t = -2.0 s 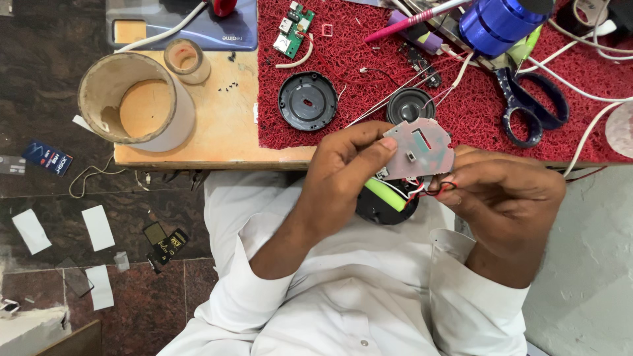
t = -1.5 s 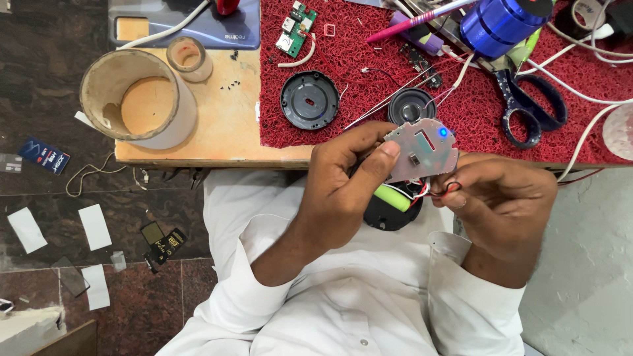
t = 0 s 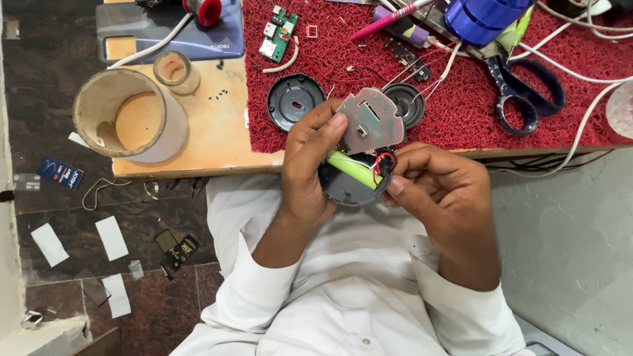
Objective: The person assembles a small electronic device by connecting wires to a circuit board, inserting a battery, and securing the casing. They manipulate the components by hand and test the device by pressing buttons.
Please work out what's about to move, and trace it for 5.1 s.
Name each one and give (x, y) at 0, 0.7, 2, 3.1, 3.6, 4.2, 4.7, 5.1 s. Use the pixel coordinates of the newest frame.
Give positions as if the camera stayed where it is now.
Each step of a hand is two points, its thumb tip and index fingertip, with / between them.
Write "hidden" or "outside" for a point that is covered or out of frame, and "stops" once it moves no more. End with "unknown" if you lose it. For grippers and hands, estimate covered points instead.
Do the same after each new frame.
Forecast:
circuit board with blue LED: (369, 121) (386, 134) (385, 173) (357, 168) (400, 112) (420, 79) (425, 89) (427, 112)
black round housing with green battery: (354, 178) (360, 179) (351, 172) (373, 179) (378, 143) (396, 119) (402, 122) (406, 120)
left hand: (336, 117)/(364, 118) (324, 120)/(368, 140) (323, 103)/(379, 131) (339, 116)/(372, 126) (383, 173)/(368, 112) (410, 173)/(372, 96) (402, 163)/(379, 96) (400, 156)/(383, 99)
right hand: (392, 183)/(390, 174) (432, 163)/(434, 126) (399, 171)/(415, 162) (360, 212)/(361, 136) (397, 150)/(413, 83) (435, 102)/(438, 70) (448, 110)/(437, 69) (444, 127)/(423, 85)

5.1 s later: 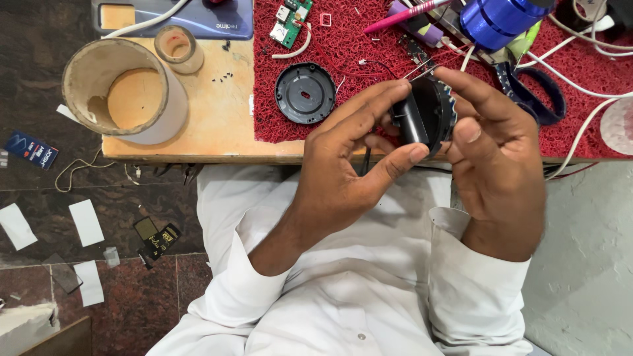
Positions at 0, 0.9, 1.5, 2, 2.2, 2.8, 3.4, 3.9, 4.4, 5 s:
circuit board with blue LED: (450, 109) (450, 121) (452, 115) (457, 117) (463, 131) (468, 162) (475, 172) (482, 177) (482, 175) (453, 170)
black round housing with green battery: (426, 116) (425, 123) (425, 126) (430, 123) (437, 138) (445, 166) (453, 172) (454, 177) (461, 177) (438, 166)
left hand: (417, 152)/(404, 92) (423, 167)/(414, 110) (419, 162)/(414, 115) (428, 171)/(423, 114) (426, 191)/(433, 136) (425, 218)/(439, 153) (430, 225)/(444, 166) (434, 227)/(448, 164) (436, 226)/(456, 173) (451, 219)/(423, 168)
right hand: (470, 125)/(445, 81) (471, 132)/(449, 89) (475, 125)/(457, 89) (472, 150)/(459, 94) (469, 182)/(475, 101) (439, 223)/(487, 154) (454, 238)/(498, 174) (463, 238)/(511, 184) (458, 238)/(493, 191) (420, 206)/(455, 186)

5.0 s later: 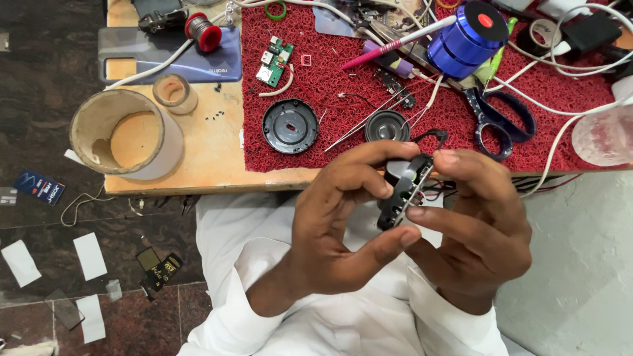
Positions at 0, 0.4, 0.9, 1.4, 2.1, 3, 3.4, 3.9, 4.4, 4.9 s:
circuit board with blue LED: (415, 193) (382, 204) (380, 217) (392, 221) (372, 204) (395, 179) (405, 181) (416, 185) (412, 182) (411, 177)
black round housing with green battery: (402, 190) (368, 198) (369, 209) (374, 219) (366, 199) (386, 176) (394, 175) (404, 180) (396, 177) (394, 175)
left hand: (416, 237)/(386, 193) (366, 224)/(355, 196) (385, 229)/(364, 209) (400, 230)/(377, 209) (397, 201)/(379, 182) (388, 194)/(387, 146) (404, 205)/(384, 169) (387, 210)/(393, 174) (392, 195)/(392, 169) (396, 189)/(392, 164)
right hand: (391, 226)/(419, 207) (376, 242)/(433, 223) (383, 222)/(409, 209) (391, 217)/(418, 204) (358, 220)/(408, 181) (374, 207)/(425, 161) (387, 205)/(438, 151) (398, 222)/(439, 152) (419, 211)/(417, 150) (417, 197)/(414, 146)

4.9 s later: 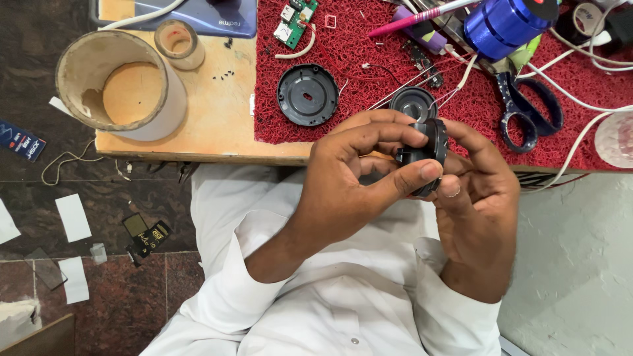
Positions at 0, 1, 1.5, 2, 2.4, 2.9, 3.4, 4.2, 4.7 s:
circuit board with blue LED: (443, 158) (444, 167) (450, 175) (438, 170) (453, 168) (441, 176) (440, 180) (428, 175) (443, 183)
black round housing with green battery: (423, 155) (440, 152) (443, 158) (432, 154) (441, 156) (434, 165) (432, 169) (423, 166) (432, 172)
left hand: (427, 170)/(422, 142) (424, 167)/(436, 145) (427, 170)/(439, 153) (422, 173)/(434, 141) (428, 195)/(441, 141) (411, 184)/(431, 147) (411, 179)/(431, 157) (414, 179)/(414, 162) (426, 197)/(424, 169)
right hand: (450, 181)/(446, 125) (460, 179)/(470, 167) (458, 188)/(504, 160) (457, 177)/(475, 168) (481, 176)/(484, 168) (468, 180)/(474, 147) (457, 182)/(467, 153) (445, 184)/(450, 146) (440, 196)/(461, 154)

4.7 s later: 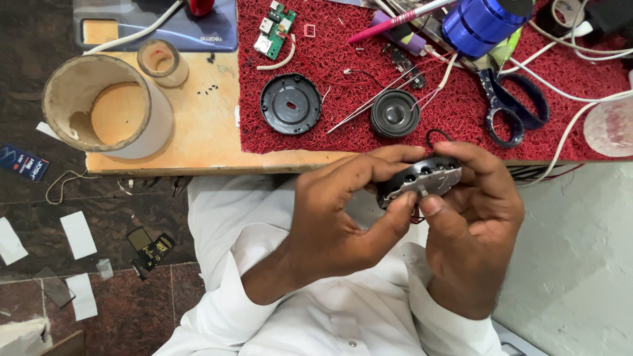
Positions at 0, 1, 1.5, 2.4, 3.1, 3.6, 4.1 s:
circuit board with blue LED: (427, 184) (427, 181) (392, 217) (273, 213) (285, 171) (262, 140) (282, 121)
black round housing with green battery: (415, 174) (422, 164) (387, 198) (269, 202) (280, 163) (255, 133) (273, 115)
black round cover: (291, 104) (291, 104) (291, 104) (291, 104) (291, 104) (292, 94) (366, 72)
left hand: (410, 199)/(407, 171) (402, 188)/(412, 163) (361, 218)/(371, 197) (262, 220)/(264, 199) (275, 181)/(280, 152) (254, 152)/(255, 123) (276, 133)/(272, 103)
right hand: (425, 198)/(445, 154) (422, 202)/(471, 142) (412, 219)/(451, 180) (294, 222)/(292, 192) (301, 200)/(288, 133) (316, 134)/(285, 81) (406, 70)/(390, 60)

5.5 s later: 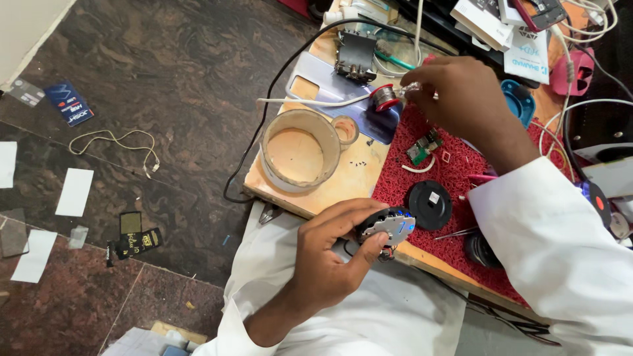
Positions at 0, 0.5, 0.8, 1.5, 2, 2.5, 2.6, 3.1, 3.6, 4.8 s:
circuit board with blue LED: (390, 229) (441, 245) (482, 275) (510, 325) (500, 315) (488, 311) (486, 310) (482, 312) (481, 309) outside
black round housing with green battery: (381, 222) (430, 237) (469, 264) (507, 312) (491, 306) (478, 296) (477, 295) (469, 298) (466, 296) (488, 343)
silver button strip: (413, 89) (494, 190) (507, 249) (503, 311) (506, 296) (499, 290) (493, 286) (474, 278) (478, 284) outside
left hand: (380, 238)/(383, 209) (428, 253)/(431, 223) (470, 282)/(475, 250) (500, 325)/(525, 300) (491, 324)/(501, 292) (484, 313)/(487, 288) (482, 312)/(485, 288) (480, 311)/(481, 287) (477, 312)/(482, 291) outside/(492, 335)
right hand: (414, 93)/(404, 83) (512, 188)/(499, 175) (532, 260)/(523, 231) (528, 334)/(549, 314) (535, 313)/(551, 298) (528, 305)/(520, 283) (522, 302)/(511, 281) (504, 298)/(494, 280) (504, 304)/(497, 274) outside/(518, 340)

